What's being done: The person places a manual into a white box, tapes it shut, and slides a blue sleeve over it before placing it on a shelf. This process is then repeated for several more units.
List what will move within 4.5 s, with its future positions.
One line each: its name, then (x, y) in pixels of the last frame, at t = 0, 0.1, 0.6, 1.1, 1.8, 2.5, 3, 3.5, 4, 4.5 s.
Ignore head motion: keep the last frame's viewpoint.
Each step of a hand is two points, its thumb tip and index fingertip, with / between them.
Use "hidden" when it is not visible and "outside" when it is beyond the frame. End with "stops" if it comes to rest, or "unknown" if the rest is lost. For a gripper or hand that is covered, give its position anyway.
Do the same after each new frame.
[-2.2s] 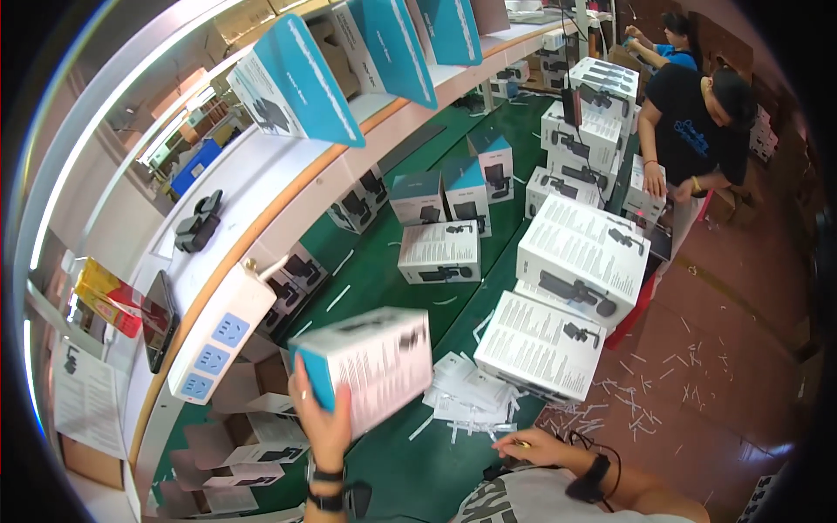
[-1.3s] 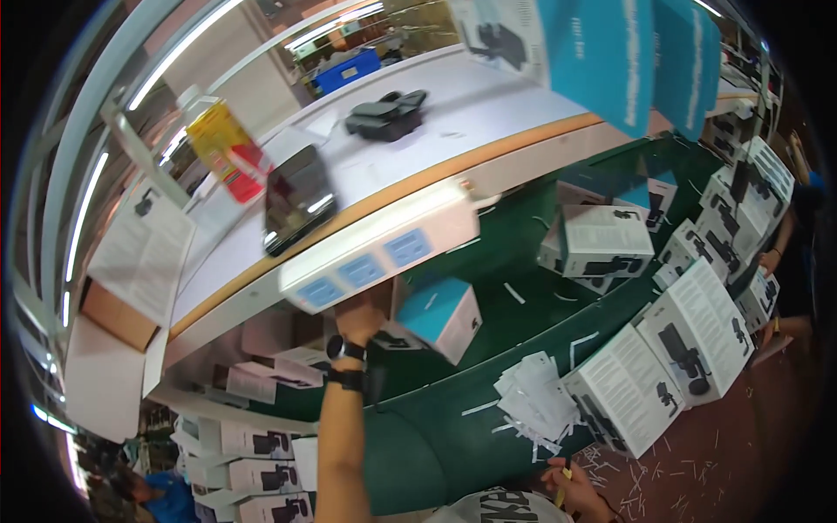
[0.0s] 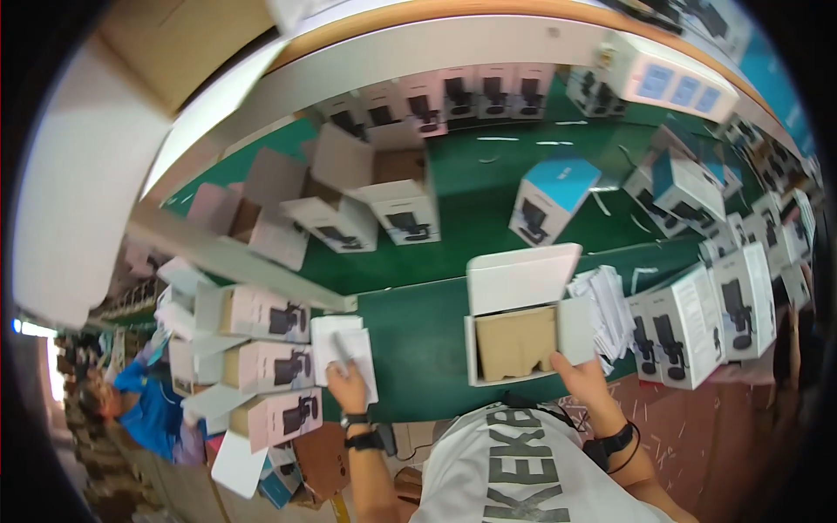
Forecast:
white paper manual: (344, 356) (344, 357) (442, 355) (464, 345) hidden hidden hidden hidden hidden hidden
yellow utility knife: hidden hidden (583, 358) (591, 332) (570, 336) (556, 306) (552, 317) (557, 341) (598, 317) (580, 376)
left hand: (353, 365)/(340, 361) (345, 359)/(336, 344) (459, 359)/(443, 306) (474, 368)/(445, 325) (472, 373)/(446, 349) (531, 383)/(529, 331) (531, 387)/(521, 341) (532, 385)/(523, 340) (523, 391)/(525, 350) (483, 391)/(472, 364)
right hand: (556, 356)/(563, 331) (549, 355)/(559, 328) (565, 369)/(565, 347) (579, 334)/(572, 323) (556, 330)/(552, 321) (556, 311)/(560, 304) (552, 329)/(557, 324) (545, 354)/(555, 340) (576, 318)/(573, 294) (548, 384)/(552, 358)

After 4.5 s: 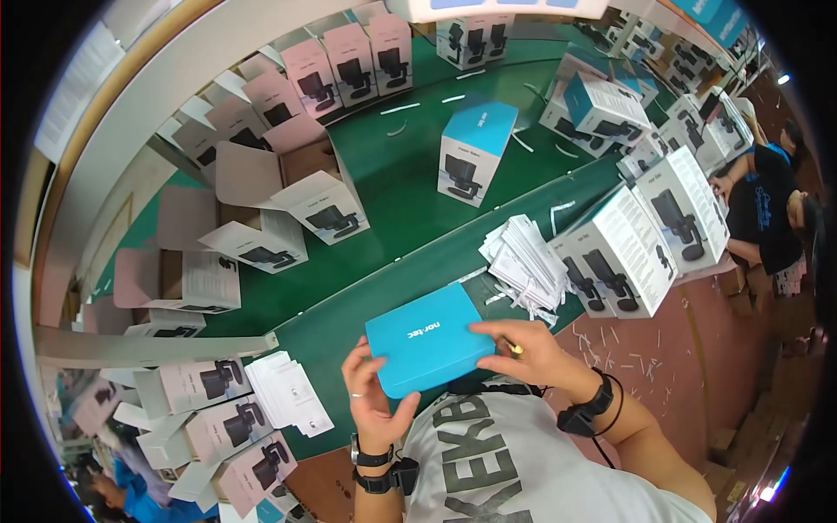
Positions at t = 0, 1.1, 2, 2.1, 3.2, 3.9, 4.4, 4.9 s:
white box with blue lid: (426, 340) (434, 337) (461, 268) (469, 238) (527, 138) stops
white box with blue lid: (316, 190) (316, 190) (316, 190) (316, 190) (348, 169) (407, 302) stops
white paper manual: (290, 394) (290, 394) (290, 394) (290, 394) (290, 394) (290, 394) (285, 396) (348, 324)
yellow utility knife: (511, 346) (482, 381) (562, 336) (570, 340) (790, 251) (554, 504) (515, 327) (505, 364)
left hand: (414, 389)/(390, 368) (455, 380)/(438, 333) (412, 294)/(385, 256) (413, 257)/(385, 229) (349, 173)/(343, 153) (336, 354)/(325, 337) (279, 399)/(276, 400) (386, 337)/(355, 317)
right hand: (480, 364)/(474, 337) (473, 375)/(461, 356) (546, 335)/(540, 329) (552, 338)/(546, 334) (802, 289)/(808, 307) (706, 457)/(694, 461) (495, 332)/(494, 308) (490, 348)/(482, 337)

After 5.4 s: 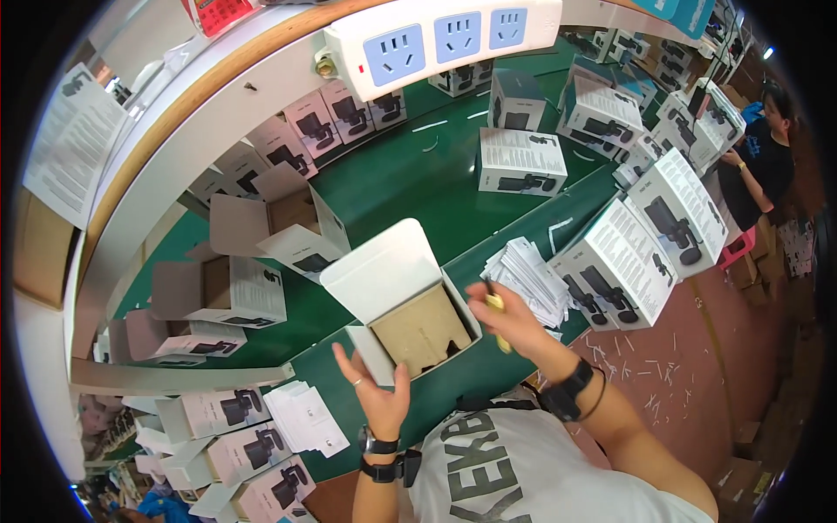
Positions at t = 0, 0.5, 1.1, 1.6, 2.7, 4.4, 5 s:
white box with blue lid: (416, 324) (424, 332) (418, 329) (419, 330) (424, 335) (437, 359) (440, 354)
yellow utility knife: (497, 314) (472, 297) (469, 323) (456, 302) (478, 316) (507, 388) (496, 384)
left hand: (413, 369)/(357, 337) (455, 372)/(433, 325) (454, 374)/(430, 327) (455, 377)/(431, 330) (457, 381)/(433, 333) (433, 417)/(415, 393) (459, 399)/(444, 352)
right hand: (471, 313)/(471, 300) (468, 315)/(471, 298) (470, 313)/(470, 306) (450, 312)/(459, 299) (475, 330)/(482, 321) (490, 387)/(482, 367) (482, 388)/(473, 372)

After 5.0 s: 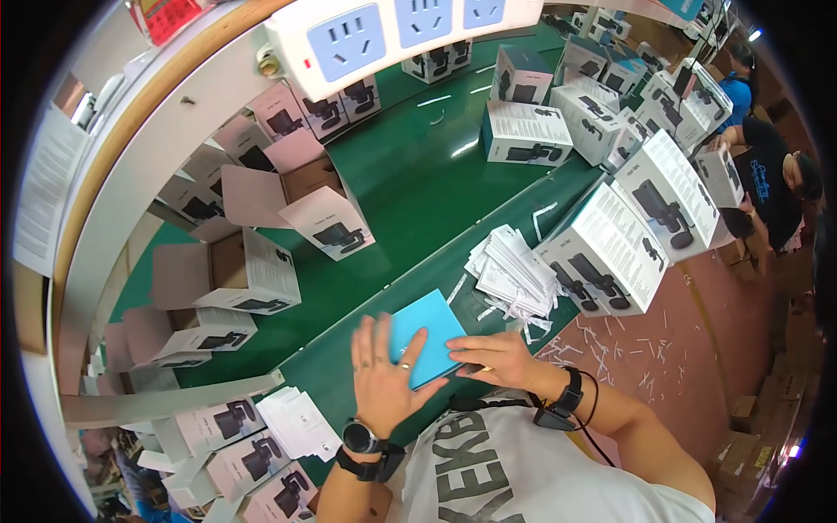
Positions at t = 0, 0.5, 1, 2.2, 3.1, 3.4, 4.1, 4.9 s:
white box with blue lid: (421, 340) (432, 335) (475, 143) (468, 138) stops
white box with blue lid: (323, 205) (323, 205) (323, 205) (443, 307) (417, 326) (412, 327) stops
white paper manual: (299, 424) (299, 424) (299, 424) (299, 411) (327, 367) (329, 363) (361, 362) hidden
yellow utility knife: (479, 369) (477, 367) (542, 345) hidden hidden hidden hidden (461, 295)
left hand: (442, 383)/(425, 338) (435, 381)/(420, 333) (473, 159)/(453, 122) (328, 415)/(306, 420) (343, 381)/(290, 379) (348, 382)/(312, 371) (368, 366)/(341, 338) (449, 376)/(425, 337)
right hand: (465, 373)/(454, 357) (460, 368)/(451, 360) (524, 345)/(520, 339) (466, 323)/(466, 298) (451, 339)/(452, 311) (451, 340)/(451, 309) (450, 344)/(452, 310) (444, 302)/(453, 296)

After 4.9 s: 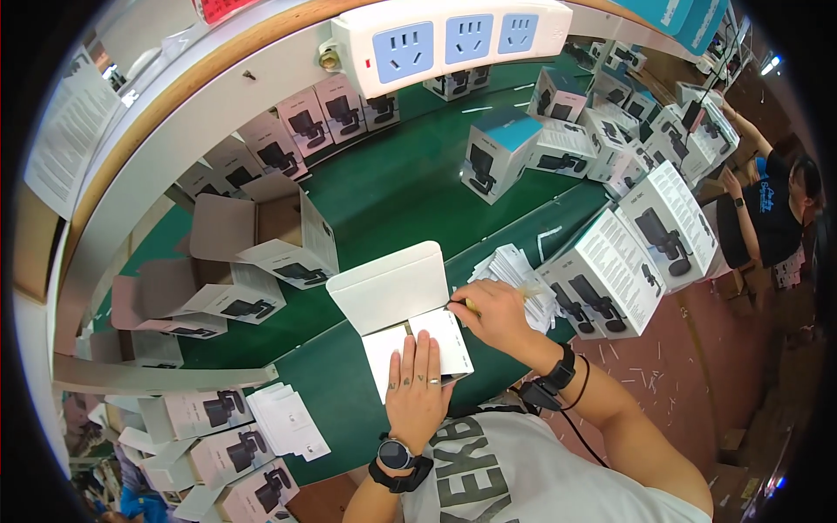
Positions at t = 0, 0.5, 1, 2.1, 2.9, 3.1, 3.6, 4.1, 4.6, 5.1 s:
yellow utility knife: (471, 303) (464, 308) (538, 348) (489, 381) (488, 383) (488, 383) (488, 385) (482, 375) (489, 380) (487, 381)
left hand: (451, 384)/(433, 342) (450, 386)/(431, 344) (448, 384)/(430, 347) (406, 405)/(398, 390) (446, 389)/(437, 350) (444, 389)/(437, 349) (441, 395)/(418, 341) (439, 395)/(419, 333) (421, 399)/(411, 336) (423, 401)/(416, 339)
right hand: (455, 309)/(463, 304) (456, 314)/(463, 308) (513, 375)/(502, 350) (467, 380)/(460, 360) (463, 380)/(460, 364) (469, 380)/(463, 365) (460, 390)/(453, 389) (455, 384)/(452, 374) (462, 384)/(458, 374) (463, 387)/(463, 381)

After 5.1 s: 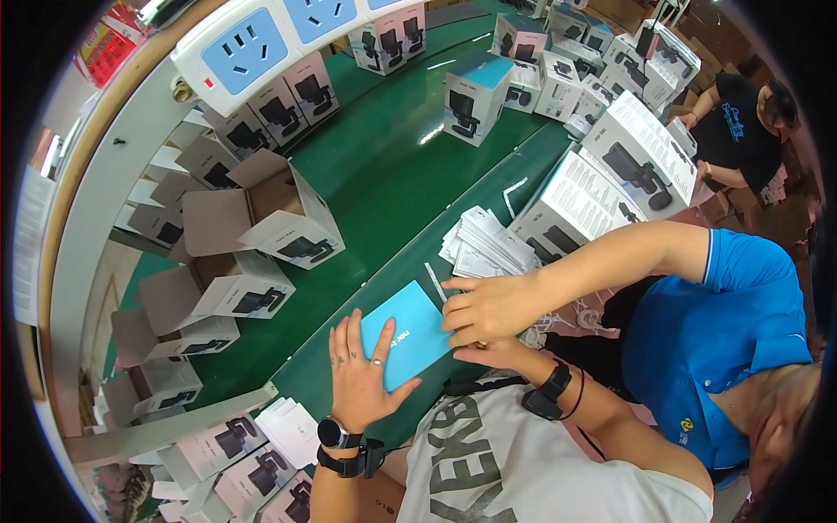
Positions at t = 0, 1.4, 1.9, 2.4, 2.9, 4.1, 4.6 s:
white box with blue lid: (404, 333) (405, 346) (407, 344) (403, 350) (410, 348) (442, 154) (452, 93)
yellow utility knife: (476, 345) hidden (476, 362) (476, 366) (476, 363) (466, 350) (467, 347)
left hand: (416, 380)/(393, 322) (412, 394)/(372, 332) (426, 386)/(381, 326) (416, 393)/(377, 336) (423, 392)/(385, 335) (447, 214)/(417, 152) (419, 149)/(387, 101)
right hand: (453, 356)/(452, 351) (476, 342)/(463, 347) (448, 359)/(448, 364) (471, 363)/(472, 364) (463, 372)/(457, 367) (458, 359)/(456, 362) (460, 355)/(457, 359)

